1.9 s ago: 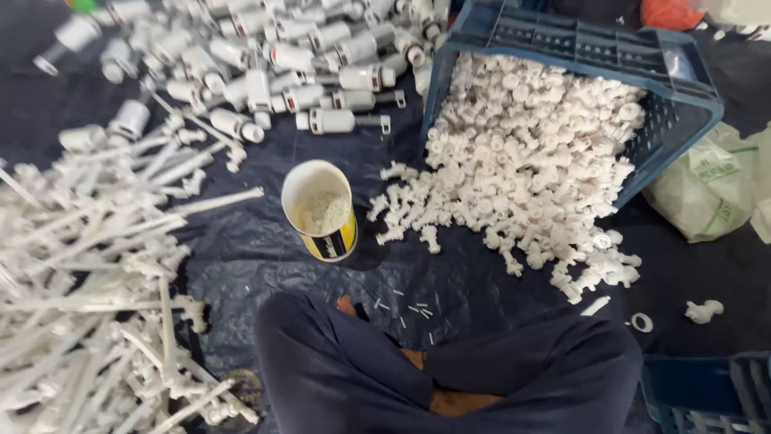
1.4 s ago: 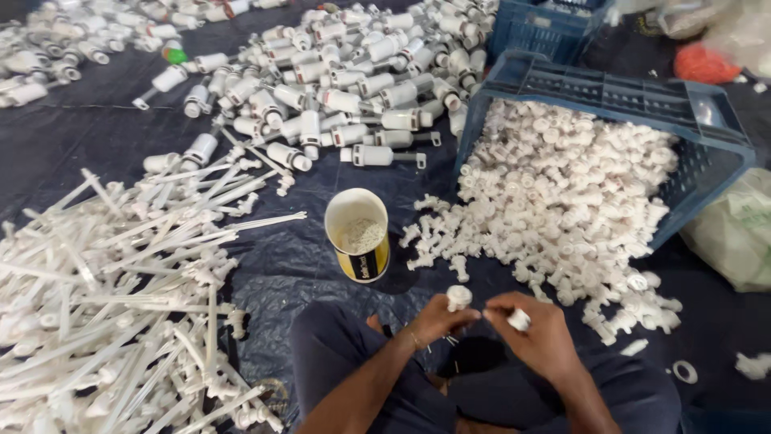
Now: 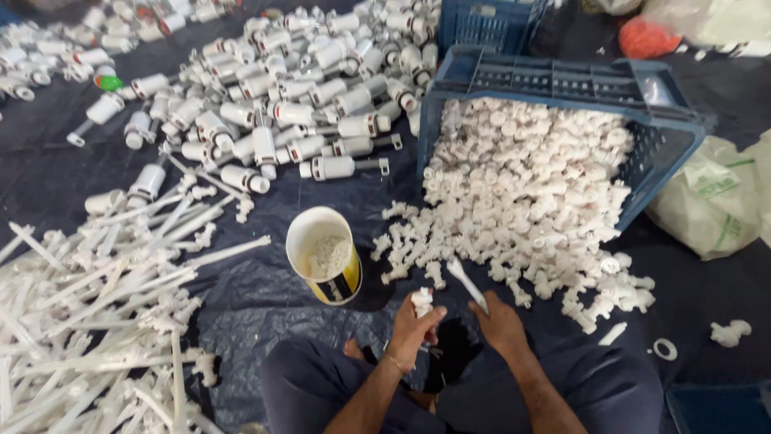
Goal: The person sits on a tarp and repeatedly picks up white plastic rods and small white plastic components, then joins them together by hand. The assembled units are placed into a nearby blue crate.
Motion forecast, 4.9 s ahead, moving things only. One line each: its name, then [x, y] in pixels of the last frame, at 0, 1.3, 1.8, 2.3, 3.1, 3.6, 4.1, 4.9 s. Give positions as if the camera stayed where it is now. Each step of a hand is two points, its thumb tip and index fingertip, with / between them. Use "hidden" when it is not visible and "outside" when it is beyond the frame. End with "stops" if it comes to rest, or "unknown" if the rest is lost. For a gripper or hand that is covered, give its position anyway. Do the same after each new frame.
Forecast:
long white plastic rod: [470, 287] [459, 308] [444, 310] [486, 296] [478, 300] [485, 305] [471, 284] [473, 299]
small white plastic valve fitting: [422, 301] [431, 312] [413, 307] [431, 320] hidden hidden hidden hidden
left hand: [439, 310]/[431, 295] [447, 313]/[444, 305] [421, 293]/[426, 291] [440, 302]/[444, 303] outside outside [589, 397]/[589, 383] [539, 412]/[548, 416]
right hand: [473, 305]/[484, 302] [470, 314]/[470, 304] [455, 329]/[458, 318] [482, 295]/[479, 301] [473, 305]/[472, 312] [479, 301]/[478, 309] [474, 303]/[475, 313] [471, 301]/[471, 310]

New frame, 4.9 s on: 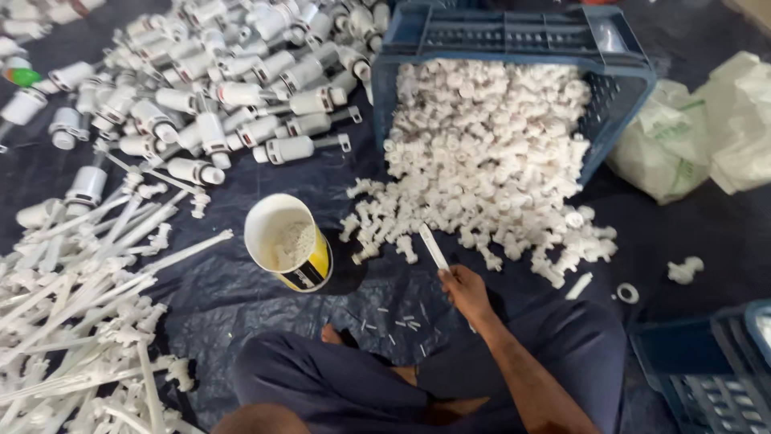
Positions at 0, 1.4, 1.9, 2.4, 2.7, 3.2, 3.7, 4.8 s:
long white plastic rod: [443, 268] [430, 289] [453, 291] [471, 301] [468, 299] [403, 244] [413, 245] [407, 258]
small white plastic valve fitting: hidden [387, 291] [400, 291] [408, 294] [404, 293] [357, 275] [364, 276] [360, 284]
left hand: [491, 388]/[497, 394] [405, 298]/[398, 282] [414, 296]/[413, 281] [417, 296]/[419, 292] [414, 294]/[415, 292] [373, 271]/[365, 265] [378, 273]/[373, 267] [370, 271]/[364, 264]
right hand: [442, 269]/[443, 278] [419, 297]/[421, 273] [412, 303]/[420, 281] [411, 304]/[432, 294] [409, 302]/[431, 293] [429, 290]/[434, 277] [416, 333]/[417, 327] [417, 293]/[414, 288]

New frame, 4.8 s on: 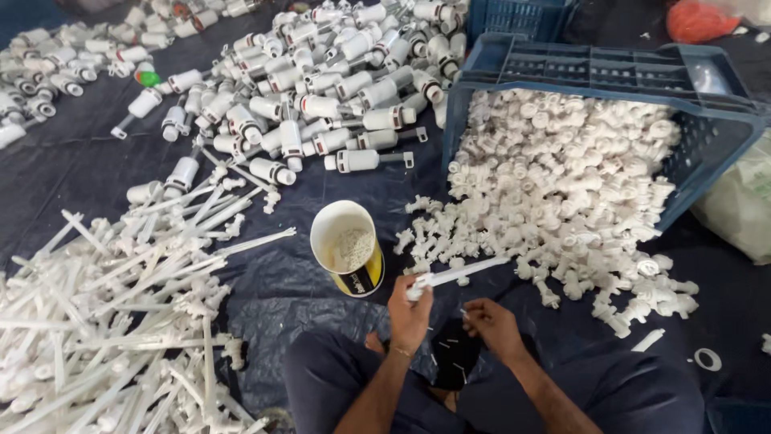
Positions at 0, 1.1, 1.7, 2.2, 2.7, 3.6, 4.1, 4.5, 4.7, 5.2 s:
long white plastic rod: [465, 271] [486, 281] [495, 288] [499, 282] [522, 304] [518, 326] [504, 308] [497, 262] [518, 270] hidden
small white plastic valve fitting: [416, 291] [441, 296] [451, 303] [465, 304] [461, 298] [449, 295] [443, 293] [449, 235] [524, 206] hidden
left hand: [427, 280]/[422, 272] [456, 300]/[446, 290] [460, 306]/[452, 295] [471, 306]/[464, 292] [453, 285]/[451, 302] [481, 305]/[464, 287] [466, 291]/[446, 283] [436, 261]/[413, 246] [442, 268]/[429, 262] [459, 311]/[448, 301]
right hand: [470, 309]/[466, 303] [483, 312]/[482, 306] [466, 307]/[476, 309] [473, 303]/[477, 299] [462, 312]/[470, 292] [467, 307]/[465, 306] [474, 315]/[474, 295] [507, 283]/[512, 272] [502, 282]/[506, 272] [478, 293]/[484, 276]

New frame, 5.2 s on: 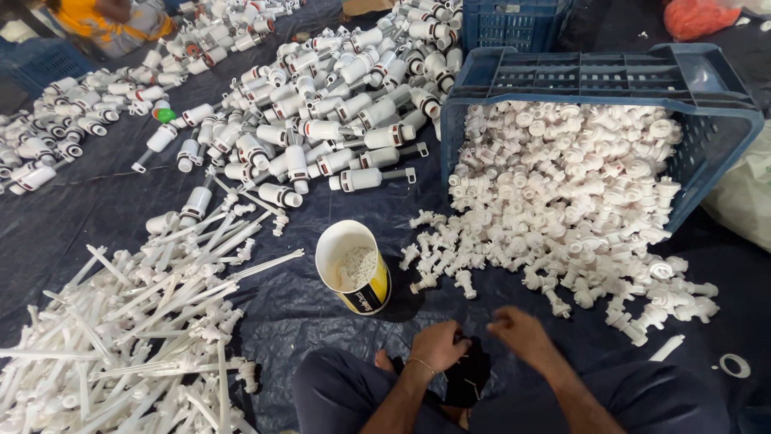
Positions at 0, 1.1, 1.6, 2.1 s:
small white plastic valve fitting: hidden [534, 309] [472, 338] [469, 332]
left hand: [467, 344]/[456, 334] [472, 353]/[463, 344] [481, 351]/[477, 332] [481, 340]/[463, 327]
right hand: [486, 324]/[492, 305] [535, 313]/[539, 302] [482, 334]/[491, 320] outside

